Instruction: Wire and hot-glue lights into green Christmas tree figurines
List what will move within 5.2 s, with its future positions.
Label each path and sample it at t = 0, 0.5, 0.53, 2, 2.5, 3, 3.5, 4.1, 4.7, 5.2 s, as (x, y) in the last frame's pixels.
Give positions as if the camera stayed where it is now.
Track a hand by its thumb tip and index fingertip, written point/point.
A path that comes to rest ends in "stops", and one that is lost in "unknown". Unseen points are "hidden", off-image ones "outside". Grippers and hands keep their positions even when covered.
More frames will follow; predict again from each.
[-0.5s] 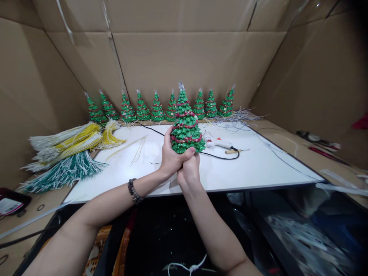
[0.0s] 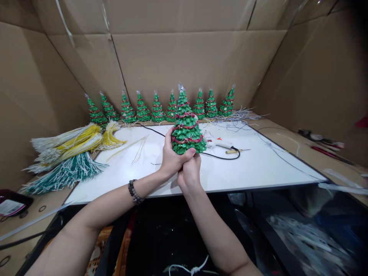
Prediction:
green Christmas tree figurine: (186, 127) (193, 129) (193, 129) (189, 129) (188, 130) (188, 129) (183, 114) (174, 135) (168, 135) (174, 134)
left hand: (197, 149)/(177, 127) (201, 161)/(180, 127) (202, 162)/(180, 127) (199, 157)/(177, 127) (199, 155)/(178, 128) (200, 156)/(176, 126) (202, 147)/(169, 112) (171, 164)/(156, 130) (178, 168)/(159, 132) (178, 163)/(163, 130)
right hand: (182, 144)/(182, 141) (190, 146)/(189, 138) (190, 146)/(189, 138) (183, 151)/(185, 143) (182, 152)/(183, 145) (182, 151)/(184, 142) (206, 145)/(210, 132) (201, 149)/(181, 146) (191, 158)/(187, 139) (184, 160)/(187, 137)

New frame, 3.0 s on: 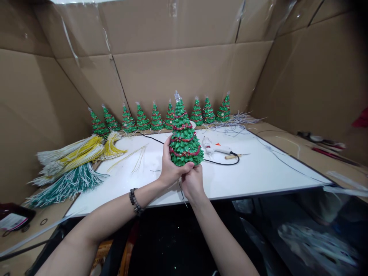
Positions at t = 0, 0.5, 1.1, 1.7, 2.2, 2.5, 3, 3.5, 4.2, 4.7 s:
green Christmas tree figurine: (184, 138) (178, 124) (170, 145) (164, 145) (170, 144) (123, 138) (82, 136) (91, 135) (107, 135) (106, 135)
yellow and white light wire: (139, 159) (139, 159) (139, 159) (139, 159) (139, 159) (144, 156) (153, 150) (161, 144) (163, 140) (141, 126)
left hand: (196, 164)/(173, 135) (197, 155)/(165, 123) (166, 173)/(152, 140) (173, 177)/(156, 142) (174, 172)/(160, 140) (109, 145)/(128, 140) (67, 150)/(79, 143) (83, 147)/(93, 142) (104, 145)/(112, 142) (99, 146)/(108, 138)
right hand: (179, 160)/(181, 150) (201, 152)/(205, 140) (196, 157)/(178, 155) (187, 167)/(183, 147) (179, 168)/(184, 146) (162, 127)/(154, 127) (140, 149)/(144, 148) (151, 134)/(153, 137) (160, 121)/(159, 121) (135, 110)/(133, 105)

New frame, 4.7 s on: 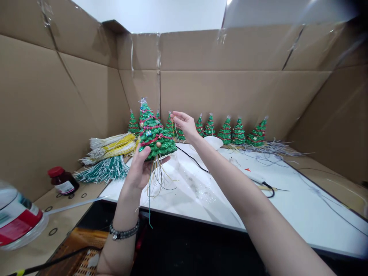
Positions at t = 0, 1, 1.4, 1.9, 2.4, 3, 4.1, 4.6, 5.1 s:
green Christmas tree figurine: (154, 136) (176, 141) (180, 141) (186, 144) (185, 143) (183, 142) (186, 142) (186, 144) (193, 148)
yellow and white light wire: (178, 133) (289, 188) (323, 192) (328, 167) (332, 168) (322, 187) (315, 204) (287, 184) (220, 150)
left hand: (150, 144)/(152, 138) (167, 172)/(170, 139) (178, 172)/(170, 139) (196, 176)/(174, 140) (196, 175)/(173, 140) (195, 174)/(170, 140) (200, 177)/(172, 140) (200, 175)/(174, 141) (205, 176)/(184, 145)
right hand: (174, 117)/(173, 113) (270, 188)/(257, 189) (311, 187)/(276, 195) (356, 154)/(265, 174) (348, 156)/(271, 165) (342, 183)/(262, 178) (337, 200)/(247, 182) (266, 174)/(225, 175) (225, 157)/(206, 164)

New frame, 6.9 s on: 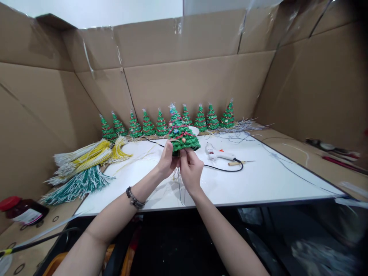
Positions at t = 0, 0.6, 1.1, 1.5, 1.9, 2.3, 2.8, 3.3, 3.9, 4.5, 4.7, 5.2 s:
green Christmas tree figurine: (181, 135) (174, 131) (180, 137) (179, 142) (179, 144) (179, 149) stops
white hot glue gun: (221, 155) (221, 155) (221, 155) (220, 155) (222, 139) (204, 149) (201, 146) (200, 147) (200, 147) (199, 147) (199, 145) (200, 142)
yellow and white light wire: (159, 142) (186, 159) (188, 170) hidden hidden hidden hidden hidden hidden hidden hidden hidden
left hand: (170, 138)/(183, 138) (162, 132)/(176, 131) (158, 136)/(184, 139) (158, 139)/(182, 140) (159, 139)/(181, 140) (162, 139)/(184, 146) stops
right hand: (182, 150)/(177, 152) (196, 165)/(194, 167) (205, 172)/(200, 169) (223, 158)/(216, 153) (220, 144)/(221, 144) (199, 153)/(208, 158) (199, 151)/(207, 155) (200, 152)/(207, 154) (199, 152)/(206, 154) (199, 151)/(206, 153) (198, 151)/(206, 153) (198, 149)/(204, 150)

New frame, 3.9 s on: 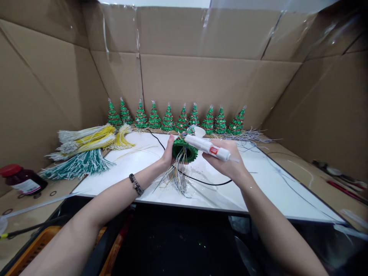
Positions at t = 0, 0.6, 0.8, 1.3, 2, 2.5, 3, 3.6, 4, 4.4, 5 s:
green Christmas tree figurine: (185, 147) (185, 147) (185, 147) (185, 147) (183, 141) (184, 137) (187, 137) (186, 134) (184, 134) stops
white hot glue gun: (208, 149) (208, 148) (208, 147) (210, 144) (220, 158) stops
left hand: (170, 135)/(189, 144) (170, 135)/(189, 145) (170, 135)/(189, 144) (171, 135)/(189, 143) (169, 133)/(184, 138) (170, 135)/(188, 142) (178, 137)/(187, 147) (178, 139)/(180, 140) (180, 143)/(179, 138) (187, 149)/(175, 133) (190, 151)/(172, 133)
right hand: (206, 153)/(212, 156) (206, 153)/(213, 156) (205, 152)/(213, 156) (205, 150)/(211, 153) (216, 161)/(217, 156) (184, 152)/(184, 146) (185, 146)/(185, 154) (188, 148)/(187, 153) (185, 147)/(188, 147) (185, 148)/(189, 141) (185, 146)/(186, 141)

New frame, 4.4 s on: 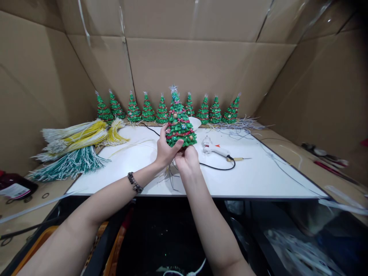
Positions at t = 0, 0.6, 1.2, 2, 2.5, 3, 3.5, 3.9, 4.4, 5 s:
green Christmas tree figurine: (179, 124) (177, 124) (176, 121) (177, 120) (169, 117) (174, 121) (177, 121) (177, 120) (177, 123) (180, 124)
yellow and white light wire: hidden hidden hidden hidden (192, 150) (179, 148) hidden hidden hidden hidden
left hand: (183, 140)/(170, 125) (187, 142)/(167, 124) (189, 145)/(164, 123) (185, 142)/(166, 121) (162, 125)/(167, 121) (165, 126)/(174, 124) unknown
right hand: (181, 139)/(185, 132) (181, 138)/(182, 132) (182, 139)/(183, 135) (184, 141)/(187, 140) (206, 164)/(202, 171) (183, 144)/(187, 150) (175, 137)/(172, 134) (175, 138)/(172, 136) (174, 139)/(169, 138) (174, 142)/(172, 148)

